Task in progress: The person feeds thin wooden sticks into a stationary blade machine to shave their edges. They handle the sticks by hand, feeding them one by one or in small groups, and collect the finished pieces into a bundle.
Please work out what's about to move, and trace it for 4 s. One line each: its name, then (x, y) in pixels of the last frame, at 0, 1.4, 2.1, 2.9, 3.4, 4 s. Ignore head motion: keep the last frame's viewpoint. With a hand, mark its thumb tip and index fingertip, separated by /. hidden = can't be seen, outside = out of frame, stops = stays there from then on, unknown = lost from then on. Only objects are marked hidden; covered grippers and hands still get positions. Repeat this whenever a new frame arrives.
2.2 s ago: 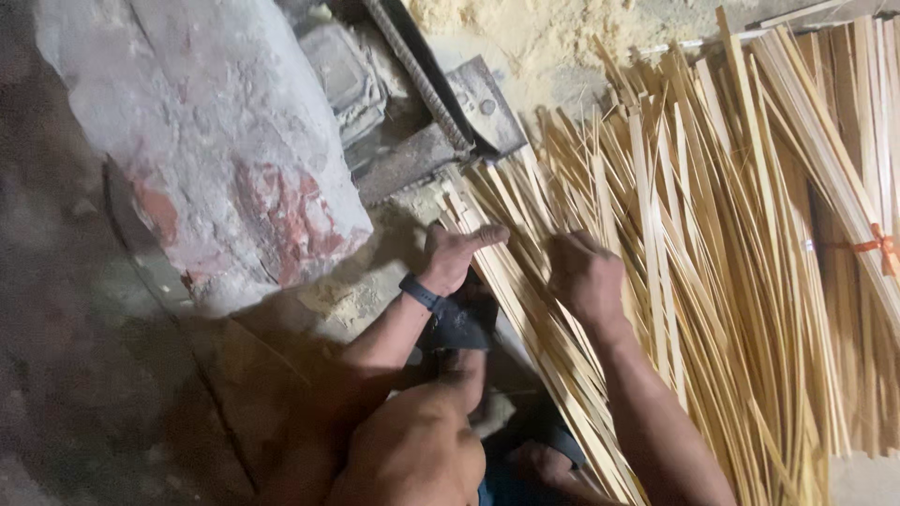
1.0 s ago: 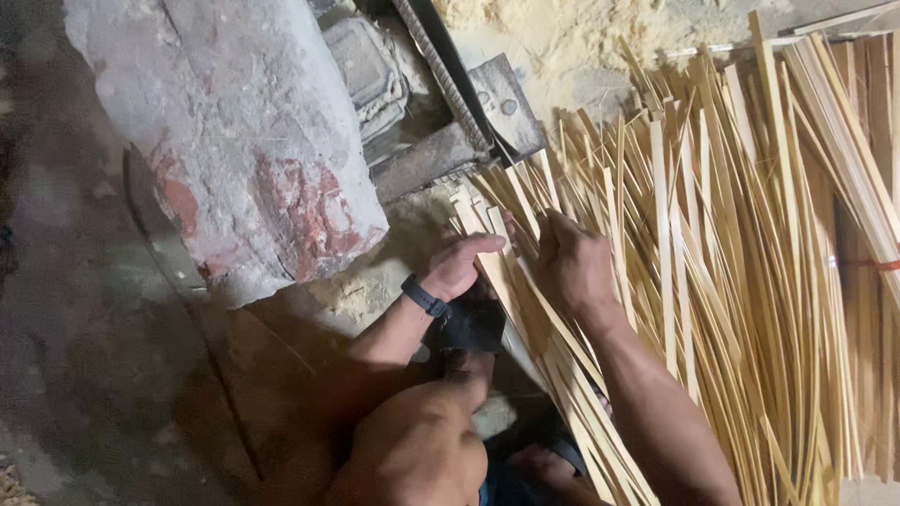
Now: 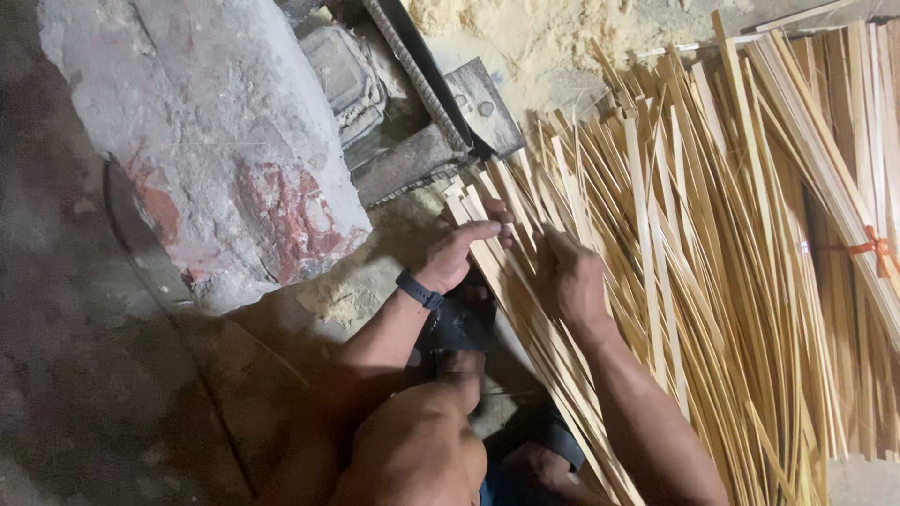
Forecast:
right hand: (541, 241)/(539, 240) (498, 202)/(504, 192) (533, 269)/(530, 256) (559, 257)/(556, 238) (539, 238)/(535, 223) (552, 247)/(552, 226)

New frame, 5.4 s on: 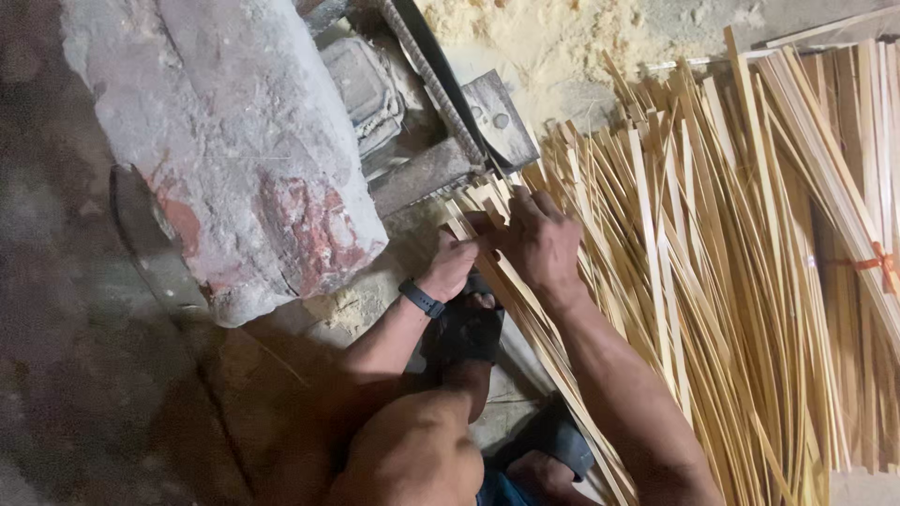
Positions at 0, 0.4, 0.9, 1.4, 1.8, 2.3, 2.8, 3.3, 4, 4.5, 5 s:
handful of thin wooden strips: (551, 351) (557, 356) (562, 360) (559, 355) (557, 356) (556, 354) (550, 356) (562, 357) (570, 352) (566, 351) (581, 356)
left hand: (489, 238)/(494, 226) (512, 237)/(509, 229) (504, 255)/(510, 236) (505, 257)/(508, 255) (495, 236)/(509, 235) (506, 235)/(513, 240) (495, 227)/(497, 219) (516, 221)/(516, 211) (530, 223)/(527, 216) (511, 258)/(504, 259) (520, 248)/(494, 220)
right hand: (502, 212)/(512, 202) (557, 271)/(573, 245) (541, 243)/(535, 235) (519, 224)/(525, 220) (561, 248)/(550, 230) (548, 248)/(540, 248) (506, 218)/(521, 225) (551, 248)/(552, 229) (561, 240)/(554, 217) (505, 223)/(525, 224) (556, 290)/(566, 257)

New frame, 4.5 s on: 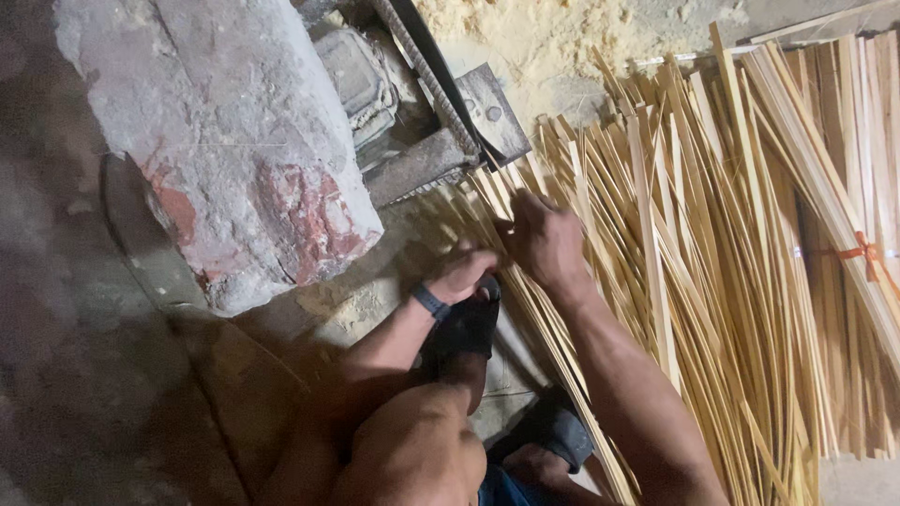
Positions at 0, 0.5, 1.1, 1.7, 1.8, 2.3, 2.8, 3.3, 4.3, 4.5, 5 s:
left hand: (505, 252)/(498, 254) (513, 242)/(487, 215) (511, 242)/(504, 250) (498, 222)/(501, 216) (488, 222)/(498, 210) (483, 217)/(486, 205) (489, 215)/(491, 207) (492, 209)/(501, 199) (485, 212)/(496, 200) (488, 211)/(493, 202) (501, 226)/(503, 210)
right hand: (499, 217)/(518, 218) (549, 282)/(559, 250) (535, 263)/(537, 246) (534, 224)/(533, 214) (520, 215)/(522, 207) (498, 197)/(500, 191) (556, 237)/(561, 217) (501, 208)/(507, 200) (494, 216)/(504, 209) (525, 212)/(520, 219) (540, 237)/(532, 232)

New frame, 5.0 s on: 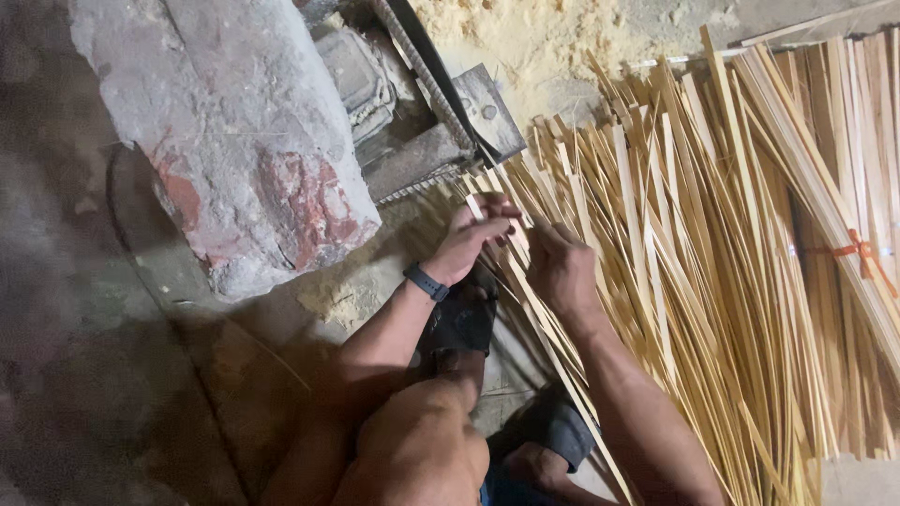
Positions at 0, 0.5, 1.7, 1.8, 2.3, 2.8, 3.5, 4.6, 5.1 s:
handful of thin wooden strips: (555, 344) (550, 332) (634, 325) (632, 325) (702, 402) hidden hidden hidden hidden
large pile of loose wooden strips: (699, 299) (699, 299) (699, 299) (699, 299) (699, 299) (713, 415) (708, 404) (687, 414) (676, 412)
left hand: (498, 225)/(501, 209) (489, 229)/(499, 226) (503, 199)/(513, 186) (500, 195)/(510, 182) (528, 293)/(515, 310) (615, 317)/(611, 319) (642, 382)/(617, 369) (648, 381)/(629, 371) (665, 380)/(660, 376)
right hand: (537, 235)/(529, 230) (500, 215)/(506, 206) (512, 215)/(500, 190) (506, 218)/(499, 192) (544, 309)/(592, 248) (686, 306)/(727, 299) (796, 423)/(832, 456) (685, 384)/(701, 384) (662, 381)/(664, 384)

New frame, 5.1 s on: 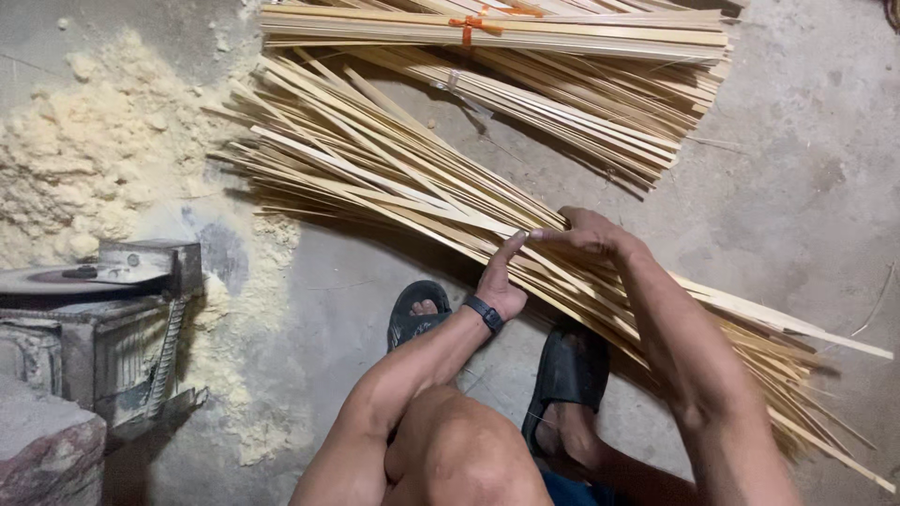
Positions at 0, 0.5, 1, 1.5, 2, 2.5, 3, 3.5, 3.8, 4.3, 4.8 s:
large pile of loose wooden strips: (534, 256) (519, 284) (528, 288) (736, 309) outside (806, 370) (828, 324) stops
narrow bundle of wooden strips: (489, 27) (489, 27) (489, 27) (489, 27) (489, 27) (489, 27) (489, 27) (489, 27) (499, 41) (394, 213) (378, 212)
orange plastic tie: (471, 25) (471, 25) (471, 25) (471, 25) (471, 25) (471, 25) (471, 25) (471, 25) (471, 25) (406, 216) (404, 216)
left hand: (520, 237)/(531, 233) (491, 269)/(509, 260) (497, 277)/(507, 257) (697, 269)/(710, 270) outside/(880, 314) (834, 367)/(779, 318) (703, 253)/(683, 229) (434, 197)/(433, 190) (418, 204)/(421, 198) (320, 176)/(339, 186) (313, 187)/(323, 190)
right hand: (529, 237)/(558, 228) (514, 290)/(511, 267) (514, 302)/(515, 276) (707, 323)/(728, 236) (872, 343)/(841, 315) (833, 361)/(857, 375) (786, 273)/(839, 258) (527, 89)/(548, 17) (537, 47)/(536, 39) (434, 239)/(431, 204) (426, 208)/(420, 209)

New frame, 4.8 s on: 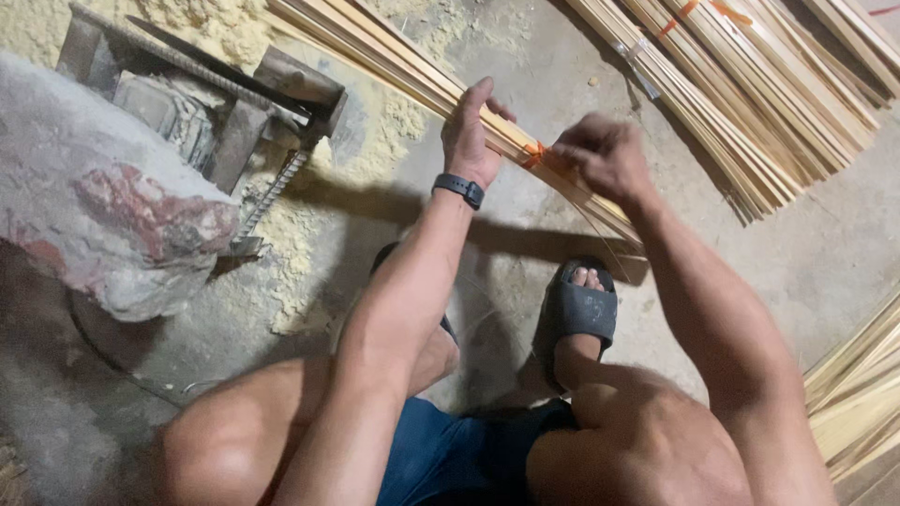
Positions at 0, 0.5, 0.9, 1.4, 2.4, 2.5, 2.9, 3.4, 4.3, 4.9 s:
narrow bundle of wooden strips: (513, 141) (523, 149) (495, 154) (510, 109) (514, 191) (516, 203) (511, 215) (481, 226) (464, 226) (480, 244)
orange plastic tie: (536, 155) (549, 165) (522, 167) (533, 114) outside hidden hidden hidden hidden hidden
left hand: (484, 86)/(483, 95) (483, 91)/(484, 93) (473, 99)/(470, 109) (462, 58)/(465, 70) (497, 142)/(503, 156) (504, 161)/(508, 168) (488, 177)/(497, 181) (413, 167)/(415, 148) (386, 178)/(401, 162) (391, 186)/(401, 177)
right hand: (568, 154)/(562, 152) (573, 162)/(561, 155) (533, 190)/(532, 196) (515, 207)/(522, 184) outside outside (539, 261)/(535, 201) (476, 219)/(478, 184) (433, 184)/(425, 173) (393, 148)/(388, 141)

